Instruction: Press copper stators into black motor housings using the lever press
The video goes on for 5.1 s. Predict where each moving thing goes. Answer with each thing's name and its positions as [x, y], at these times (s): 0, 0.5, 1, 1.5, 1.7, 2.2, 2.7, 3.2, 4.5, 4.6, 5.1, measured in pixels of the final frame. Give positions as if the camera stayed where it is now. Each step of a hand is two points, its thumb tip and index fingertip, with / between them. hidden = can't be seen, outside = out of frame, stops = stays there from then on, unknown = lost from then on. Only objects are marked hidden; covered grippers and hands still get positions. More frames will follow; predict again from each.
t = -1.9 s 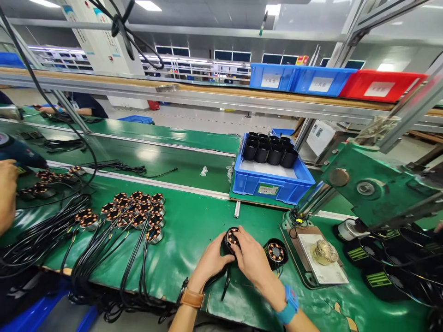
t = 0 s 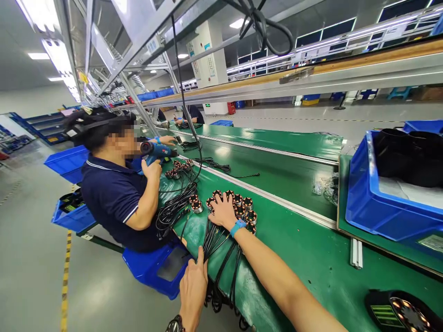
bunch of copper stators with cables: [234, 210] [262, 229] [274, 242] [270, 231] [270, 231] [270, 231] [266, 240] [271, 229] stops
copper stator with cable: [196, 203] [196, 203] [196, 203] [194, 206] [195, 206] [223, 210] [234, 204] stops
left hand: [203, 262]/[200, 250] [226, 286]/[230, 268] [237, 298]/[238, 279] [191, 247]/[174, 242] [186, 235]/[167, 232] [199, 246]/[198, 249] [215, 247]/[214, 238] [292, 305]/[285, 277] outside/[323, 318] outside/[325, 320] outside
right hand: [209, 216]/[212, 205] [233, 229]/[232, 216] [247, 232]/[245, 218] [195, 220]/[195, 204] [193, 215]/[194, 204] [219, 225]/[222, 209] [256, 211]/[261, 203] outside outside outside outside

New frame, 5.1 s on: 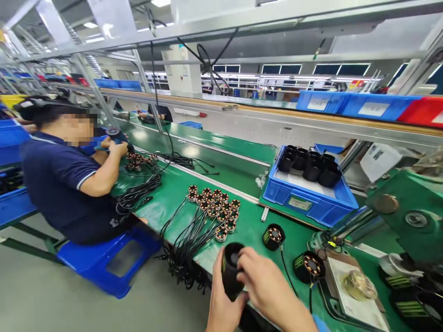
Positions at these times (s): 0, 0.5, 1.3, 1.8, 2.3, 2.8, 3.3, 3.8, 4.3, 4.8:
black motor housing with green label: [233, 269] [177, 308] [174, 304] [189, 292] [236, 293] [245, 309] [250, 314] [244, 309] [234, 303] [219, 273]
copper stator with cable: [221, 233] [222, 232] [205, 236] outside [242, 299] [250, 313] [251, 314] [250, 312] [234, 302] [209, 269]
left hand: [239, 282]/[219, 253] [188, 309]/[171, 294] [183, 312]/[175, 287] [197, 301]/[188, 274] [252, 313]/[239, 272] outside/[254, 285] [257, 326]/[248, 288] [246, 316]/[238, 285] [247, 311]/[232, 279] [243, 283]/[211, 243]
right hand: [247, 271]/[241, 272] [233, 236]/[230, 227] [203, 246]/[202, 245] outside [250, 313]/[243, 310] outside outside/[251, 293] [241, 327]/[250, 298] outside/[253, 288] outside/[244, 320]

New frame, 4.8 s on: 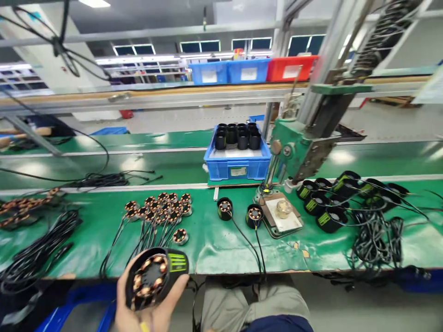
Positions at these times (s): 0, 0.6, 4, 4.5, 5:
black motor housing with green label: [156, 277] [279, 210] [288, 195] stops
copper stator with cable: [150, 279] [279, 210] [288, 196] stops
press lever with black wrapped handle: [377, 32] [377, 32] hidden hidden outside
left hand: [182, 269]/[142, 254] [295, 216]/[270, 199] [297, 198]/[285, 188] [297, 200]/[281, 188] [295, 199]/[280, 188]
right hand: [201, 325]/[203, 294] [389, 205]/[353, 218] unknown

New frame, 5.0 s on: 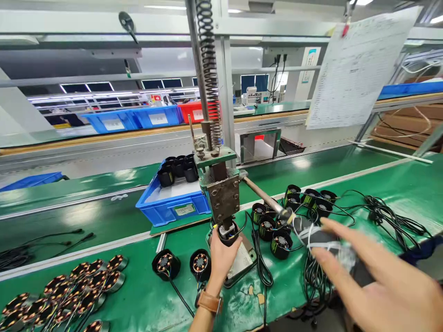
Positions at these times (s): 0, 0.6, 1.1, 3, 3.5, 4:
black motor housing with green label: [228, 232] [225, 248] [251, 231] hidden hidden hidden
copper stator with cable: [228, 232] [225, 249] [249, 229] hidden hidden hidden
press lever with black wrapped handle: [329, 249] [239, 81] stops
left hand: [237, 236]/[223, 226] [237, 249]/[219, 239] [268, 230]/[242, 217] [196, 279]/[188, 258] [211, 275]/[197, 255] [217, 261]/[200, 244]
right hand: [316, 246]/[319, 219] [257, 247]/[258, 246] [288, 247]/[279, 251] [269, 286]/[264, 276] outside outside

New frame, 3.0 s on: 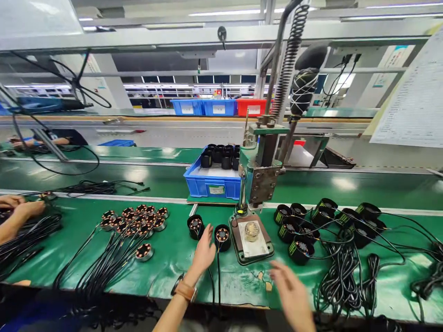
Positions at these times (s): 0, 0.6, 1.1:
black motor housing with stator and cable: [222, 237] [222, 235] [230, 227]
left hand: [218, 242]/[214, 225] [232, 243]/[223, 224] [240, 233]/[228, 217]
right hand: [281, 272]/[277, 265] [227, 305]/[219, 313] [288, 310]/[274, 310]

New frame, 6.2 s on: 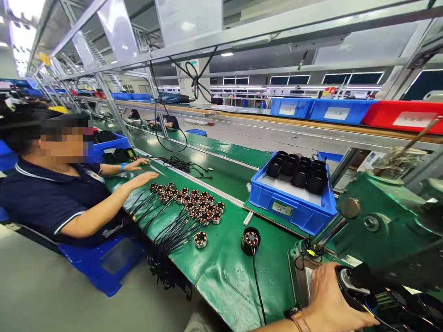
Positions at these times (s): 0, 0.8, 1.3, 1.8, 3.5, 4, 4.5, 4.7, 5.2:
black motor housing with stator and cable: [354, 286] [331, 268] [343, 301] hidden outside outside outside stops
left hand: [383, 323]/[345, 268] [365, 300]/[337, 263] outside/[361, 291] unknown

